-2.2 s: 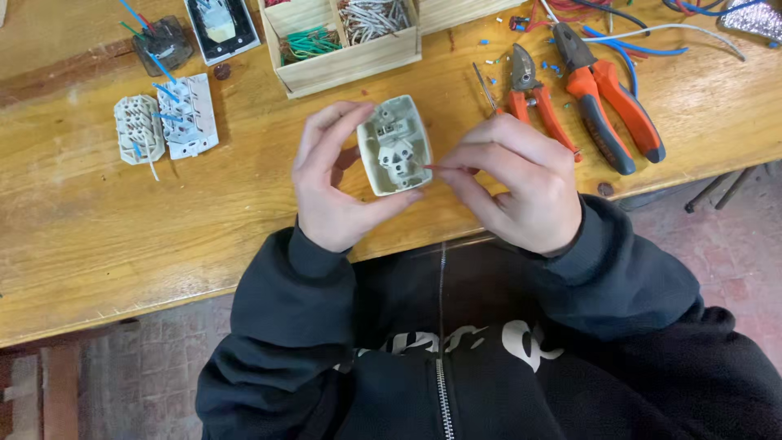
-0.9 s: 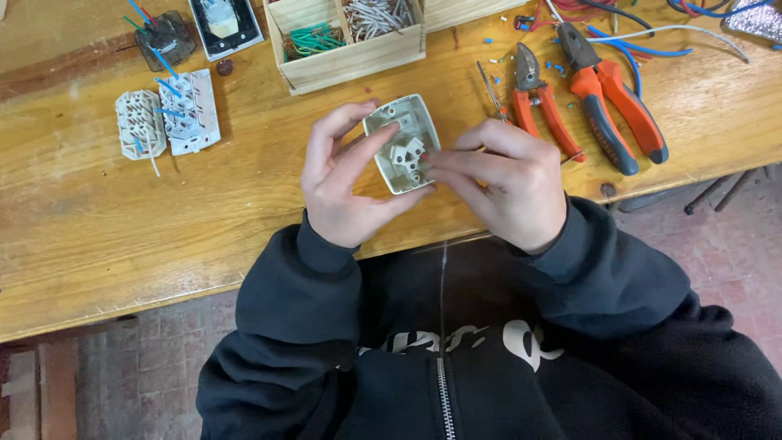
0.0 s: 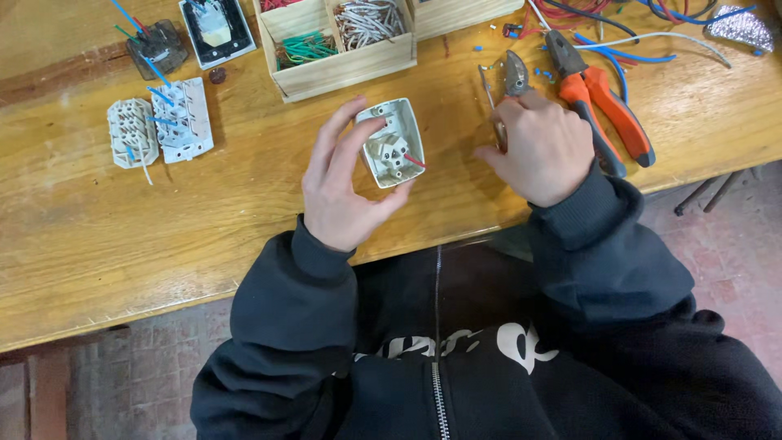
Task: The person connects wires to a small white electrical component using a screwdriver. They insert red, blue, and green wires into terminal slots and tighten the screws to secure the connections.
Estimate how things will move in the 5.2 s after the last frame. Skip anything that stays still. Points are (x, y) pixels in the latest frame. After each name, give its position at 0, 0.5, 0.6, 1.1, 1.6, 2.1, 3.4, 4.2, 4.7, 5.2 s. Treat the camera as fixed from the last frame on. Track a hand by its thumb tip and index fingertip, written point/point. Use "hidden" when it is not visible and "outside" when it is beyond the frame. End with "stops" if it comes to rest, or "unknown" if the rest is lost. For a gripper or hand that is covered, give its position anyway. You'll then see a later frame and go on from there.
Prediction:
white electrical socket box: (391, 144) (391, 146) (392, 147) (396, 143) (392, 141) (389, 141) (391, 147) (379, 140) stops
short red wire: (414, 160) (414, 163) (415, 163) (420, 161) (415, 157) (412, 155) (415, 161) (397, 149) (390, 148) (391, 149)
orange-handled screwdriver: (497, 120) (480, 115) (483, 107) (507, 136) (483, 144) (480, 148) (484, 154) (470, 151) (466, 149) (466, 158)
left hand: (406, 167)/(381, 122) (409, 175)/(373, 117) (410, 175)/(374, 118) (414, 176)/(375, 110) (410, 168)/(373, 109) (407, 161)/(370, 112) (411, 172)/(376, 122) (395, 154)/(366, 116) (390, 149)/(362, 120) (390, 153)/(368, 115)
right hand: (476, 154)/(502, 123) (489, 127)/(479, 109) (491, 120)/(514, 83) (546, 135)/(583, 102) (487, 162)/(503, 119) (488, 163)/(507, 125) (510, 161)/(515, 134) (482, 161)/(499, 140) (471, 155)/(476, 133) (463, 167)/(475, 152)

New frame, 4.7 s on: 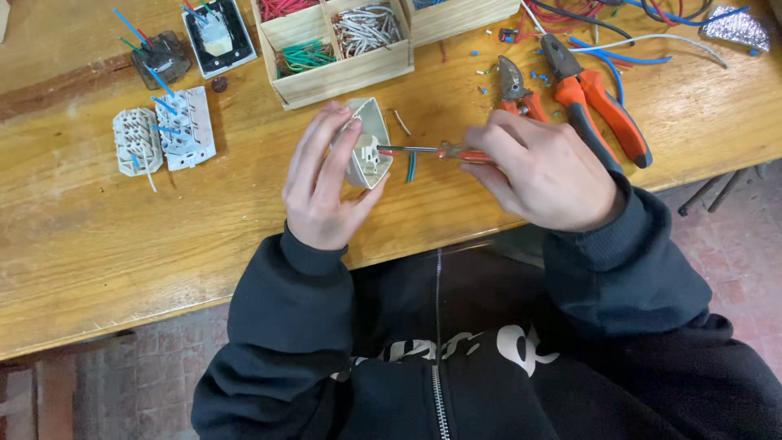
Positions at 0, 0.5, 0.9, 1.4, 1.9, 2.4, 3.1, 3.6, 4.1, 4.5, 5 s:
white electrical socket box: (368, 144) (369, 144) (370, 147) (376, 153) (376, 155) (381, 160) (370, 160) (347, 150) (352, 157) (350, 158) (345, 153)
short red wire: (386, 153) (387, 154) (386, 158) (390, 165) (390, 166) (395, 170) (401, 177) (381, 157) (376, 164) (370, 162) hidden
orange-handled screwdriver: (459, 153) (460, 162) (458, 164) (467, 163) (465, 165) (473, 168) (496, 149) (459, 187) (439, 197) (433, 207) (424, 193)
left hand: (387, 154)/(358, 126) (386, 158)/(363, 122) (386, 164)/(368, 123) (390, 169)/(379, 129) (394, 164)/(382, 130) (401, 171)/(387, 141) (401, 195)/(343, 114) (385, 176)/(323, 133) (377, 173)/(332, 124) (366, 167)/(335, 134) (354, 159)/(336, 132)
right hand: (465, 159)/(470, 137) (458, 170)/(470, 156) (451, 172)/(458, 158) (442, 169)/(454, 159) (441, 168)/(447, 160) (447, 169)/(459, 163) (473, 161)/(485, 137) (457, 191)/(449, 172) (435, 200)/(428, 181) (422, 207)/(426, 199) (412, 198)/(414, 187)

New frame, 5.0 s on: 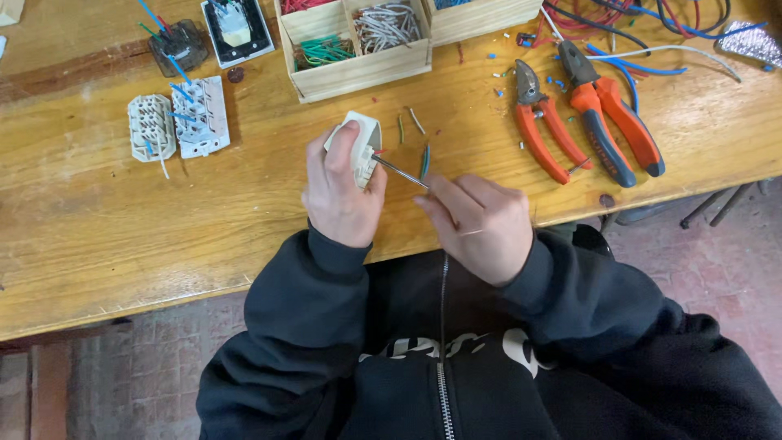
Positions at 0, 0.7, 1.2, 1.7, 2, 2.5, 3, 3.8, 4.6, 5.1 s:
white electrical socket box: (360, 150) (353, 144) (353, 151) (351, 150) (352, 150) (328, 146) (346, 151) (339, 149) (344, 155) (345, 156)
short red wire: hidden hidden hidden hidden (388, 181) (388, 181) hidden hidden (372, 169) (369, 172)
orange-handled screwdriver: (437, 193) (427, 177) (416, 183) (414, 175) (412, 170) (457, 154) (476, 143) (439, 107) stops
left hand: (368, 156)/(354, 129) (360, 158)/(339, 120) (364, 164)/(341, 131) (356, 167)/(336, 123) (361, 174)/(332, 120) (373, 169)/(313, 117) (381, 188)/(343, 120) (379, 194)/(334, 128) (390, 194)/(339, 137) (389, 193)/(339, 138)
right hand: (425, 197)/(427, 187) (413, 175)/(415, 166) (404, 185)/(386, 176) (404, 178)/(395, 174) (422, 169)/(421, 179) (445, 159)/(436, 143) (477, 150)/(482, 138) (411, 148)/(414, 149) (384, 164)/(376, 168) (383, 164)/(379, 174)

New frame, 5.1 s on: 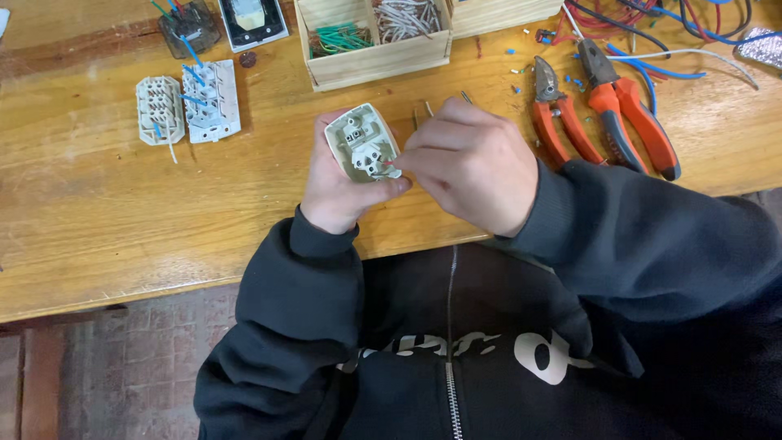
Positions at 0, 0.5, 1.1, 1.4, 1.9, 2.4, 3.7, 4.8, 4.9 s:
white electrical socket box: (363, 144) (363, 144) (363, 145) (364, 145) (366, 146) (370, 146) (366, 150) (375, 153) (375, 154)
orange-handled screwdriver: (467, 97) (467, 97) (467, 97) (467, 97) (467, 97) (467, 97) (500, 153) (467, 196) (465, 198)
left hand: (406, 184)/(357, 126) (407, 186)/(358, 124) (408, 186)/(359, 125) (407, 185)/(360, 123) (409, 185)/(362, 123) (417, 186)/(365, 123) (421, 169)/(348, 118) (413, 162)/(356, 123) (409, 159)/(358, 123)
right hand: (405, 153)/(400, 163) (409, 161)/(405, 166) (410, 155)/(406, 168) (407, 156)/(402, 163) (406, 148)/(411, 164) (418, 160)/(411, 169) (505, 169)/(487, 141) (474, 210)/(486, 198) (470, 211)/(488, 206)

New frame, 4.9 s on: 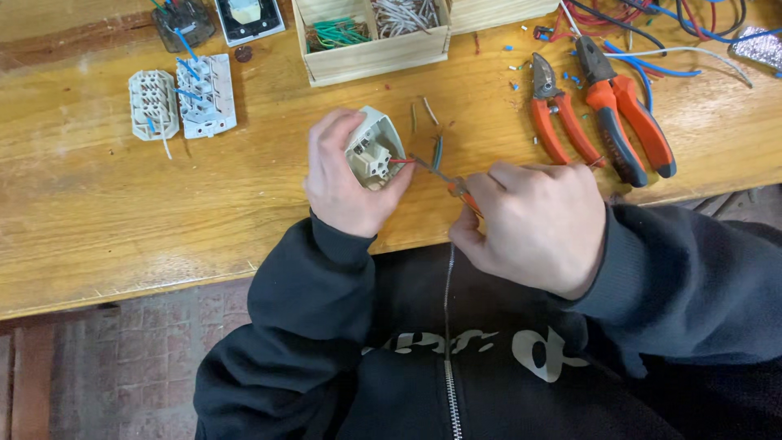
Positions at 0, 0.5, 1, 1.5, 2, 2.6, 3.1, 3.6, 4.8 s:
white electrical socket box: (374, 149) (382, 150) (377, 148) (379, 149) (378, 150) (380, 148) (384, 148) (385, 151) (410, 170)
short red wire: (403, 160) (407, 167) (401, 167) (405, 166) (402, 166) (398, 163) (401, 163) (399, 167) (431, 184)
orange-handled screwdriver: (464, 193) (442, 189) (469, 194) (463, 174) (447, 175) (445, 173) (446, 169) (439, 171) (491, 104)
left hand: (408, 155)/(357, 118) (411, 163)/(367, 117) (413, 175)/(360, 115) (419, 169)/(364, 116) (409, 170)/(362, 114) (406, 166)/(370, 117) (409, 169)/(372, 114) (405, 175)/(384, 123) (437, 205)/(404, 138)
right hand: (469, 207)/(487, 202) (461, 206)/(467, 216) (465, 197)/(487, 190) (466, 171)/(451, 165) (459, 183)/(438, 173) (452, 184)/(432, 175) (456, 180)/(429, 171) (431, 187)/(416, 184) (476, 118)/(493, 104)

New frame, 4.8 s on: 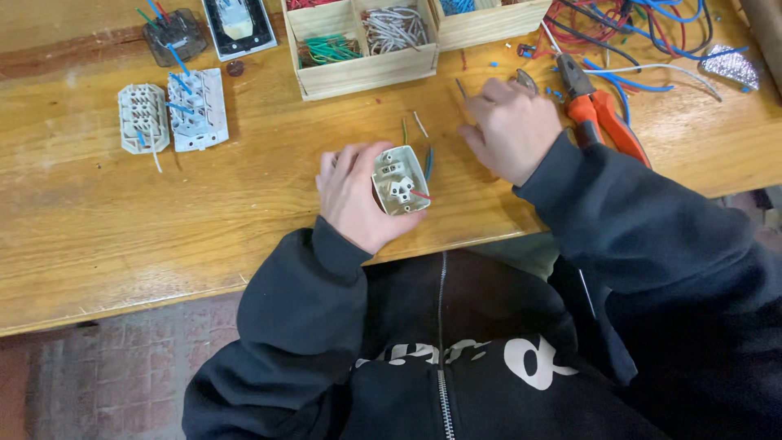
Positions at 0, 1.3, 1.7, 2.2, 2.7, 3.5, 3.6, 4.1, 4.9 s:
orange-handled screwdriver: (477, 117) (458, 93) stops
short blue wire: (429, 163) (390, 168) (385, 161) (389, 159) (394, 161) (389, 175) (389, 175) (403, 173) (399, 184)
left hand: (427, 215)/(393, 150) (387, 171)/(396, 174) (380, 169)/(387, 165) (386, 165)/(376, 129) (395, 171)/(397, 161) (386, 170)/(396, 172) (388, 169)/(395, 172) (394, 168)/(400, 172) (391, 171)/(387, 215)
right hand: (462, 131)/(478, 117) (401, 155)/(404, 162) (399, 152)/(396, 148) (409, 141)/(402, 133) (403, 151)/(399, 143) (405, 162)/(415, 162) (403, 166)/(411, 164) (407, 166)/(413, 172) (410, 187)/(413, 187)

